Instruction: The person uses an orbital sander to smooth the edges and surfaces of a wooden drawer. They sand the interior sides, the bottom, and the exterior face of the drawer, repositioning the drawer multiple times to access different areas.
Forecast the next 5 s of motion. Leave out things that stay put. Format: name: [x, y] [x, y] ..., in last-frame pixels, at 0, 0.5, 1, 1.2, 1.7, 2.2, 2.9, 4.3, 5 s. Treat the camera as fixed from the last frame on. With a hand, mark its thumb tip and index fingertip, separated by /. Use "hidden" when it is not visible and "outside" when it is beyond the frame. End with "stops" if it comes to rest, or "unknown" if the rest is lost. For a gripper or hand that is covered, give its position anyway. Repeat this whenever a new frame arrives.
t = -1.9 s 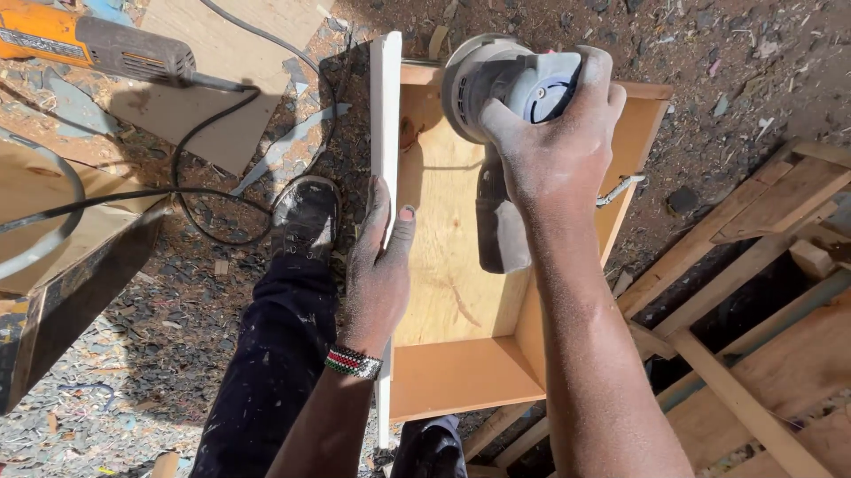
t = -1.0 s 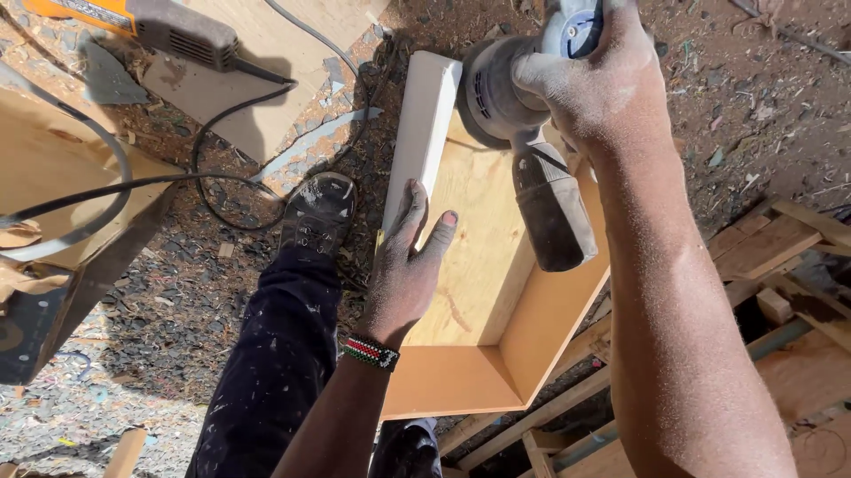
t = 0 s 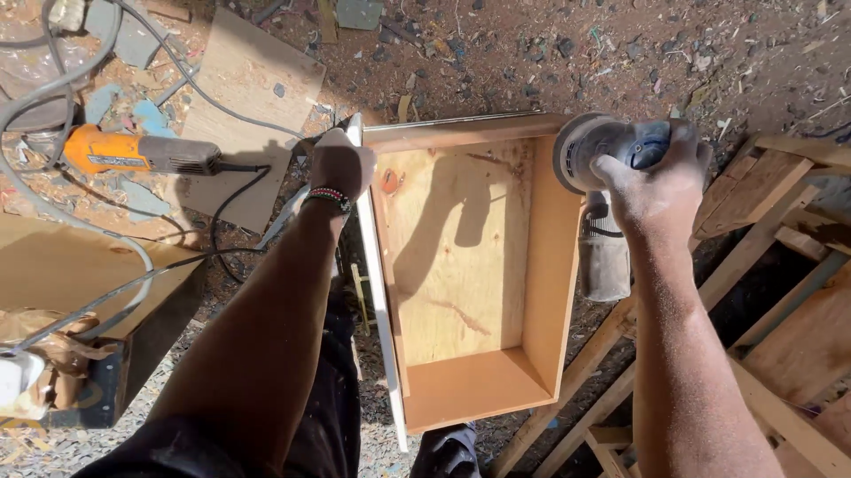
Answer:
wooden drawer with white front: [465, 272] [488, 414] outside outside outside outside outside outside outside
grey and blue orbital sander: [612, 157] outside outside outside outside outside outside outside outside
left hand: [364, 159]/[355, 160] [398, 361]/[402, 317] outside/[465, 421] outside/[483, 457] outside outside outside outside outside
right hand: [606, 165]/[654, 138] outside outside outside outside outside outside outside outside

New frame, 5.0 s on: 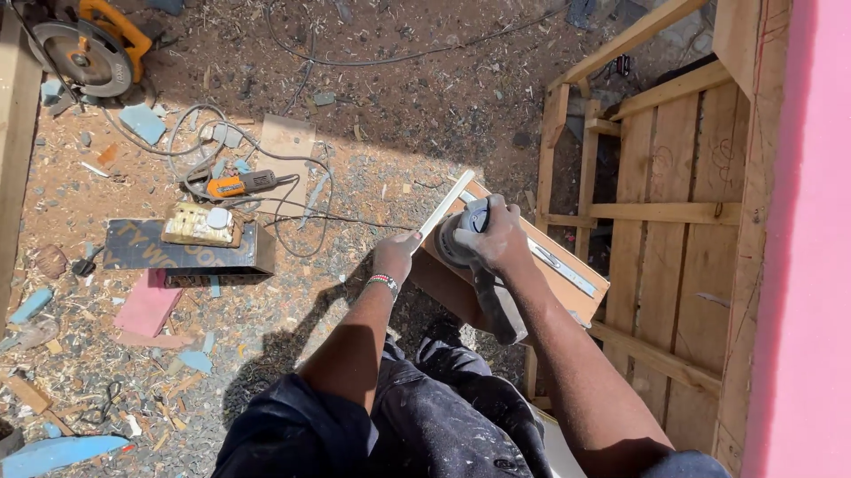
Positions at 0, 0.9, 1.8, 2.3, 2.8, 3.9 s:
grey and blue orbital sander: [468, 236] [533, 289] [479, 240] [498, 280] [506, 268] [504, 260]
left hand: [422, 232]/[417, 232] [422, 234]/[421, 230] [427, 231]/[427, 223] [430, 230]/[431, 223] [418, 234]/[412, 226] [385, 210]/[409, 208]
right hand: [451, 236]/[481, 213] [527, 286]/[559, 277] [466, 237]/[498, 221] [488, 287]/[517, 263] [489, 272]/[519, 256] [490, 272]/[512, 246]

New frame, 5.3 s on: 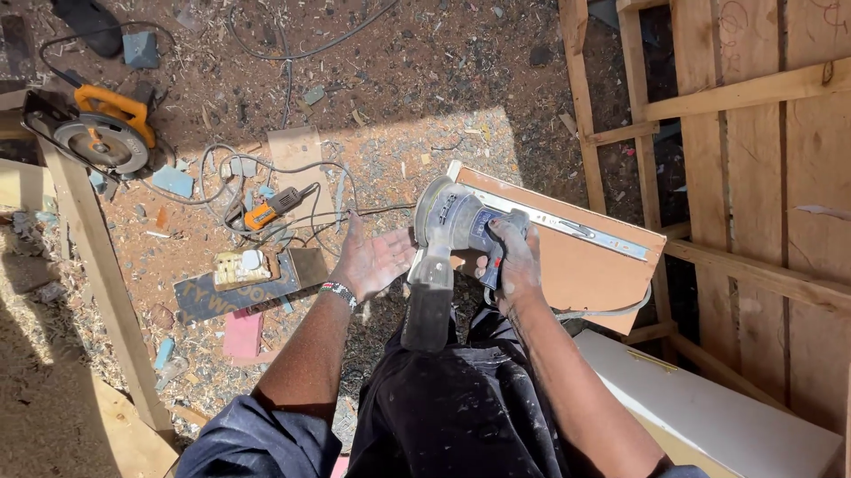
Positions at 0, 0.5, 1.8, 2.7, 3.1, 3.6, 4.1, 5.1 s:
wooden drawer with white front: [545, 250] [541, 248] [542, 261] [534, 260] [536, 263] [538, 261] [529, 258] [522, 259]
grey and blue orbital sander: [461, 226] [450, 268] [469, 235] [450, 283] [451, 267] [474, 215] [478, 200] [451, 192]
left hand: [351, 214]/[410, 230] [352, 203]/[416, 224] [357, 221]/[411, 241] [348, 226]/[409, 240] [349, 225]/[407, 245] [360, 222]/[414, 246] [363, 226]/[422, 236] [352, 232]/[418, 240]
right hand: [490, 222]/[508, 225] [478, 269]/[491, 267] [501, 226]/[496, 235] [481, 277]/[477, 281] [485, 260]/[485, 266] [506, 208]/[504, 216] [515, 188]/[512, 197] [459, 183]/[485, 160]

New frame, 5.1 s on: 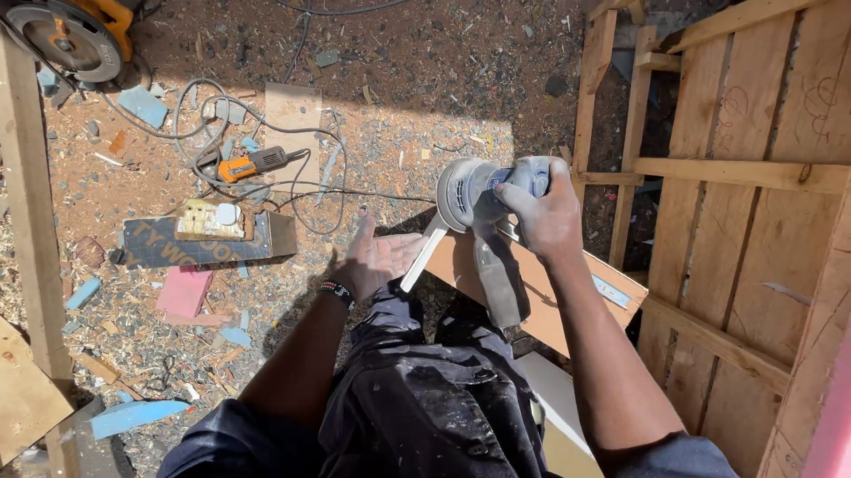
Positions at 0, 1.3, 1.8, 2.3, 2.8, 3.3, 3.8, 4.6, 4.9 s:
wooden drawer with white front: [525, 276] [503, 274] [499, 275] [500, 272] [514, 263] [514, 257] [504, 256] [532, 269] [538, 270]
grey and blue orbital sander: [489, 197] [485, 200] [423, 289] [500, 162] [445, 252] [498, 168] [436, 270] [506, 196] [464, 268]
left hand: [364, 211]/[424, 234] [364, 243]/[428, 239] [365, 248]/[417, 245] [377, 242]/[433, 237] [389, 229]/[445, 215] [394, 221]/[450, 213] [386, 226]/[438, 227] [418, 227]/[441, 232] [401, 212]/[434, 230]
right hand: [502, 189]/[531, 173] [481, 212]/[501, 155] [429, 328]/[431, 263] [489, 154]/[494, 110] [430, 259]/[427, 209] [482, 153]/[492, 114] [440, 290]/[439, 236] [506, 196]/[536, 166] [458, 296]/[488, 254]

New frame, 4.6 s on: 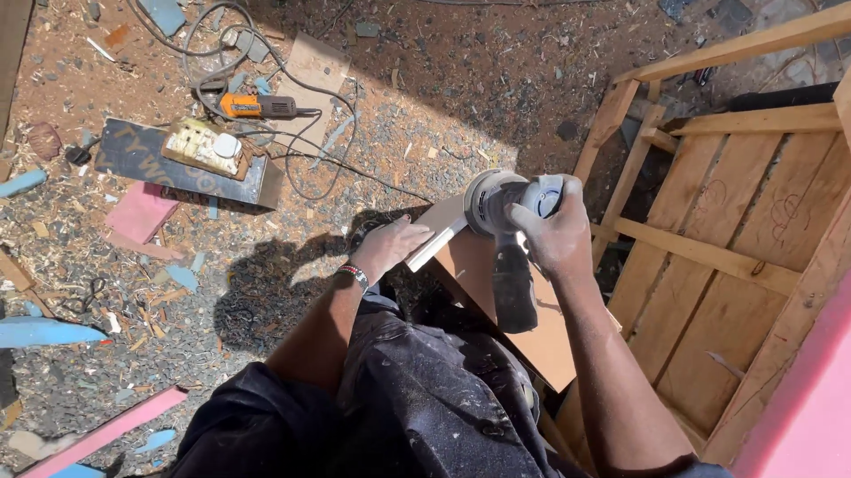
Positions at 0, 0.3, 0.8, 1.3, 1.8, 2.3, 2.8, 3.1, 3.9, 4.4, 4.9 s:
wooden drawer with white front: [505, 285] [513, 287] [527, 287] [552, 273] [548, 275] [538, 283] [543, 274] [541, 277] [517, 292] [497, 302] [491, 300]
grey and blue orbital sander: [512, 207] [457, 262] [485, 240] [463, 291] [475, 267] [491, 257] [448, 296] [456, 280] [436, 283] [475, 246] [471, 221]
left hand: [412, 216]/[429, 227] [404, 195]/[425, 223] [416, 192]/[433, 220] [442, 168]/[463, 200] [434, 172]/[457, 205] [414, 179]/[441, 211] [425, 173]/[450, 204] [427, 179]/[452, 208] [422, 190]/[442, 221] [390, 199]/[407, 227] [357, 196]/[398, 233]
right hand: [514, 207]/[547, 189] [445, 287]/[482, 256] [497, 250]/[520, 257] [478, 310]/[499, 304] [497, 290]/[508, 284] [520, 275]/[515, 272] [473, 315]/[478, 308] [481, 299]/[486, 298] [468, 298]/[459, 299] [507, 261]/[495, 261] [468, 239]/[502, 206]

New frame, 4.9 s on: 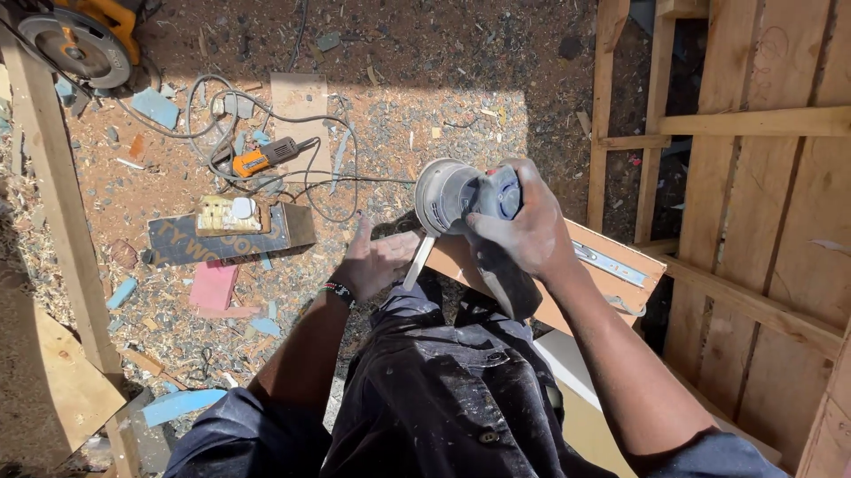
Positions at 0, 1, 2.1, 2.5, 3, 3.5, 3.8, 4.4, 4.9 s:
grey and blue orbital sander: [469, 200] [437, 232] [541, 305] [517, 292] [475, 271] [467, 255] [494, 285] [517, 294] [477, 261]
left hand: [361, 213]/[418, 231] [358, 215]/[424, 234] [436, 238]/[425, 223] [455, 192]/[443, 205] [428, 224]/[434, 213] [429, 229]/[430, 217] [432, 255]/[422, 232] [444, 217]/[431, 216] [389, 199]/[424, 218]
right hand: [471, 220]/[497, 172] [420, 274]/[427, 211] [522, 336]/[556, 290] [500, 324]/[531, 279] [462, 306]/[480, 256] [458, 286]/[475, 234] [484, 321]/[501, 270] [503, 328]/[527, 284] [470, 299]/[498, 255]

